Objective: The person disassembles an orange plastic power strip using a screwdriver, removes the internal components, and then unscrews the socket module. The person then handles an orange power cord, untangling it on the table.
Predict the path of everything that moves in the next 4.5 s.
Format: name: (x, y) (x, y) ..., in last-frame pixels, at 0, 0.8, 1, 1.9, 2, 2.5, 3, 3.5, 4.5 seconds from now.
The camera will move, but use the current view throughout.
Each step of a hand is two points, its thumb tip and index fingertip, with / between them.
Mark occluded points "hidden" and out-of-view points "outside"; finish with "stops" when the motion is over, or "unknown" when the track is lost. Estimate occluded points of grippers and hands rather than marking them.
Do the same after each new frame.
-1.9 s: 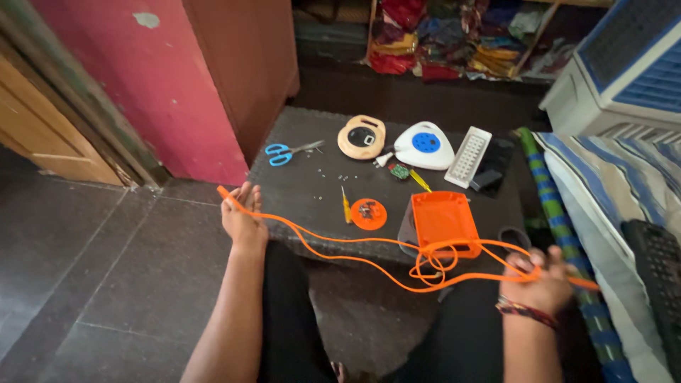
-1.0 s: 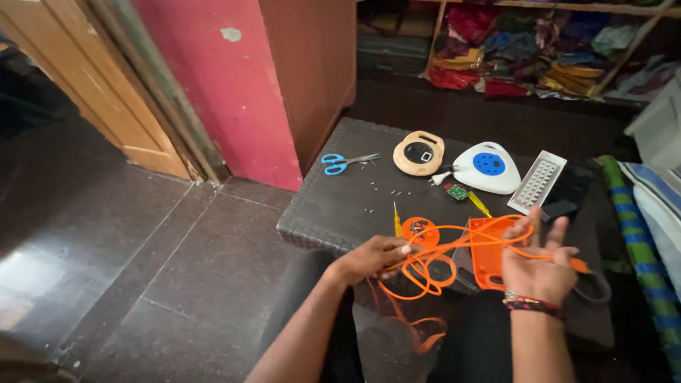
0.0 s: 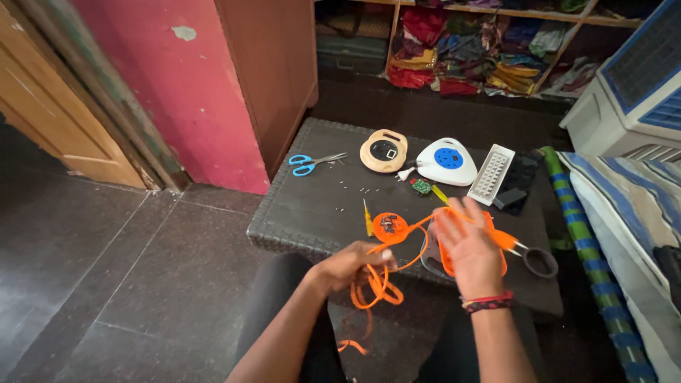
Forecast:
orange power cord: (380, 277) (374, 233) (370, 235) (347, 215) (355, 215) (358, 207) (365, 234) (367, 231) (383, 238)
left hand: (387, 251)/(392, 265) (370, 237)/(373, 218) (370, 239)/(373, 225) (283, 210)/(299, 210) (288, 210)/(308, 211) (293, 207)/(315, 211) (307, 210)/(330, 215) (311, 212)/(330, 215) (357, 223)/(361, 224)
right hand: (478, 224)/(467, 200) (409, 242)/(394, 232) (417, 233)/(404, 243) (519, 234)/(505, 223) (509, 232)/(495, 221) (533, 232)/(517, 222) (498, 240)/(482, 238) (384, 264)/(391, 247) (400, 242)/(390, 237)

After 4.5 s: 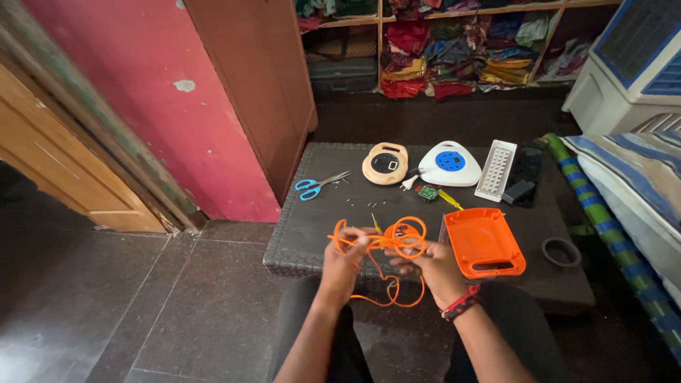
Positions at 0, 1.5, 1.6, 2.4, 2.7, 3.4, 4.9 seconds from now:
orange power cord: (388, 247) (354, 244) (355, 238) (385, 224) (323, 200) (302, 230) (309, 218)
left hand: (360, 236)/(365, 236) (246, 237)/(250, 238) (235, 243)/(240, 242) (360, 231)/(369, 229) (269, 186)/(278, 191) (298, 230)/(300, 238) (362, 234)/(369, 230)
right hand: (406, 248)/(396, 245) (410, 224)/(409, 221) (426, 213)/(414, 209) (449, 196)/(433, 181) (416, 237)/(403, 229) (354, 261)/(357, 232) (356, 213)/(350, 201)

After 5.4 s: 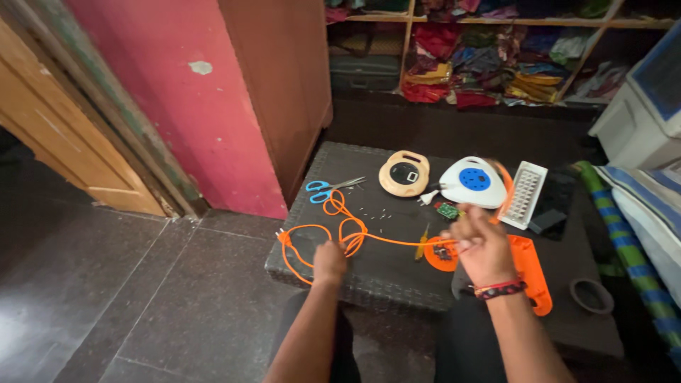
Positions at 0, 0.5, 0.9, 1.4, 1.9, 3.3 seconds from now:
orange power cord: (343, 236) (340, 241) (337, 250) (340, 247) (335, 242) (333, 248)
round orange socket module: (443, 253) (443, 253) (443, 253) (443, 253) (448, 250) (416, 275)
left hand: (342, 248)/(343, 249) (331, 248)/(327, 232) (379, 267)/(386, 243) (418, 268)/(427, 251) (441, 269)/(438, 237) (383, 277)/(357, 243)
right hand: (477, 210)/(462, 210) (505, 248)/(491, 255) (447, 275)/(439, 280) (458, 265)/(452, 269) (459, 268)/(454, 275) (428, 281)/(438, 275)

